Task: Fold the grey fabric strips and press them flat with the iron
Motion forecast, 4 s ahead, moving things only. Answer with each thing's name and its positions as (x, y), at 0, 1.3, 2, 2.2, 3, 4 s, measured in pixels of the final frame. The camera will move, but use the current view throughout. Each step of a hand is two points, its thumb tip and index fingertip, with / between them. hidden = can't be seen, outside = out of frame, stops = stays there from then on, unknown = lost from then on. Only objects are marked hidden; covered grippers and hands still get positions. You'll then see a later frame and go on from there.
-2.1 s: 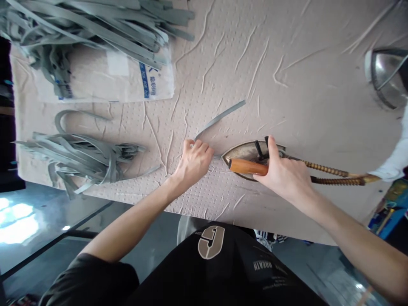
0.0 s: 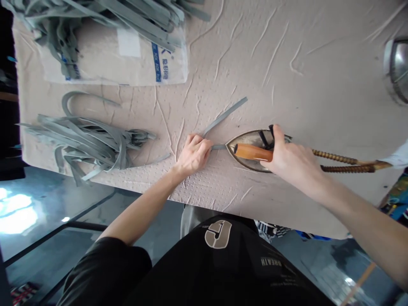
steam iron with wooden handle: (255, 150) (307, 161) (351, 152) (351, 152) (351, 152) (322, 174)
grey fabric strip: (208, 131) (205, 144) (216, 142) (223, 144) (238, 148) (229, 146)
left hand: (207, 148)/(211, 148) (196, 147)/(203, 142) (265, 150)/(265, 150) (267, 151)/(266, 152) (282, 161)/(283, 165) (277, 161)/(274, 163)
right hand: (261, 159)/(275, 126) (315, 168)/(315, 149) (326, 169)/(320, 155) (284, 172)/(274, 164) (297, 168)/(288, 169) (312, 182)/(342, 158)

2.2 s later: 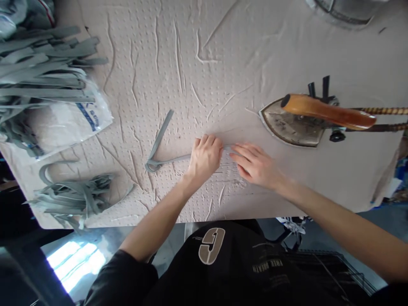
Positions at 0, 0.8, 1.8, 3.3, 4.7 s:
steam iron with wooden handle: (301, 119) (301, 119) (282, 153) (234, 154) (201, 159)
grey fabric strip: (163, 162) (180, 160) (179, 159) (156, 156) (155, 145)
left hand: (220, 148)/(221, 150) (238, 154)/(240, 157) (239, 153)/(238, 155) (196, 157)/(199, 159) (166, 160)/(172, 162)
right hand: (240, 165)/(230, 159) (256, 154)/(253, 158) (280, 164)/(305, 124) (232, 166)/(248, 125) (202, 169)/(217, 128)

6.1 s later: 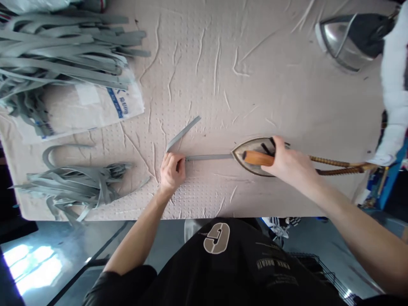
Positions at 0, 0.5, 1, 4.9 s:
steam iron with wooden handle: (259, 157) (312, 157) (326, 146) hidden
grey fabric strip: (190, 158) (196, 151) (350, 16) (279, 56)
left hand: (184, 159)/(188, 159) (188, 151)/(192, 151) unknown
right hand: (254, 163)/(268, 137) (318, 161)/(321, 148) (327, 148)/(330, 133) unknown

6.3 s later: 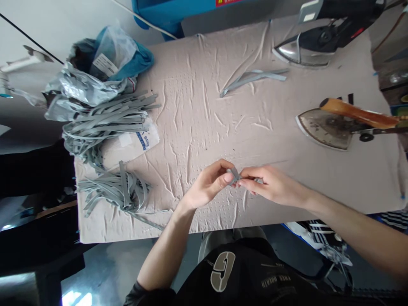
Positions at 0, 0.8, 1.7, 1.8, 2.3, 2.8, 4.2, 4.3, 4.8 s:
steam iron with wooden handle: (331, 126) (331, 126) (331, 126) (331, 126) (331, 126) (331, 126) (298, 152) (300, 153) (291, 152)
grey fabric strip: (234, 174) (215, 177) (215, 152) (216, 152) (217, 152) (218, 152) (219, 153) (220, 153) (216, 154)
left hand: (235, 174)/(236, 177) (171, 181)/(171, 185) (258, 162)/(261, 150) (258, 163)/(260, 150) (258, 167)/(261, 154) (262, 166)/(264, 152) (261, 166)/(267, 154) (261, 166)/(267, 155) (247, 168)/(252, 158)
right hand: (236, 182)/(242, 192) (283, 172)/(286, 179) (267, 168)/(262, 154) (268, 168)/(262, 154) (270, 169)/(263, 157) (272, 169)/(266, 156) (306, 157)/(318, 129) (302, 157)/(316, 129) (294, 156)/(304, 125)

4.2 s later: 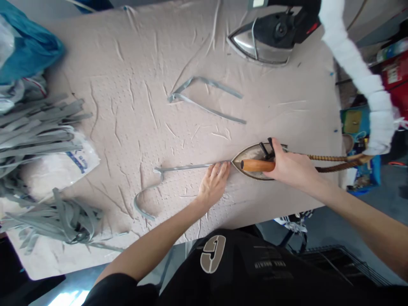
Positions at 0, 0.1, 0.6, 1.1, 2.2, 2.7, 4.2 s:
steam iron with wooden handle: (257, 162) (258, 163) (250, 162) (236, 164) (205, 170) (194, 174) (258, 163)
grey fabric strip: (177, 168) (178, 168) (174, 169) (168, 169) (175, 176) (170, 179) (170, 178)
left hand: (222, 178)/(229, 164) (222, 178)/(229, 165) (209, 181)/(215, 168) (192, 182)/(202, 171) (169, 180)/(171, 182) (163, 184)/(168, 185) (153, 187)/(156, 184)
right hand: (261, 169)/(275, 139) (259, 170)/(272, 140) (251, 169)/(260, 137) (236, 173)/(248, 137) (202, 178)/(209, 144) (190, 182)/(196, 147) (261, 169)/(268, 148)

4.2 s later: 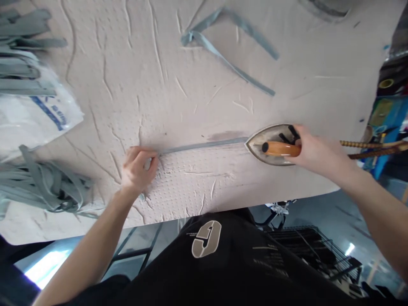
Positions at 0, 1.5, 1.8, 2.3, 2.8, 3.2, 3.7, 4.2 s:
steam iron with wooden handle: (275, 145) (275, 145) (260, 147) (239, 147) (211, 149) (211, 150) (212, 150) (192, 153)
grey fabric strip: (175, 150) (176, 151) (174, 151) (152, 154) (131, 159) (178, 152) (171, 154) (165, 156)
left hand: (154, 158)/(158, 155) (229, 143)/(227, 122) (219, 145)/(218, 124) (193, 148)/(186, 128) (171, 151)/(173, 147) (168, 155)/(171, 160) (160, 158)/(167, 161) (156, 160)/(167, 154)
right hand: (281, 151)/(293, 128) (278, 153)/(303, 115) (260, 154)/(282, 120) (238, 156)/(257, 116) (208, 159)/(223, 115) (207, 159)/(221, 115) (207, 160)/(226, 117) (191, 162)/(202, 119)

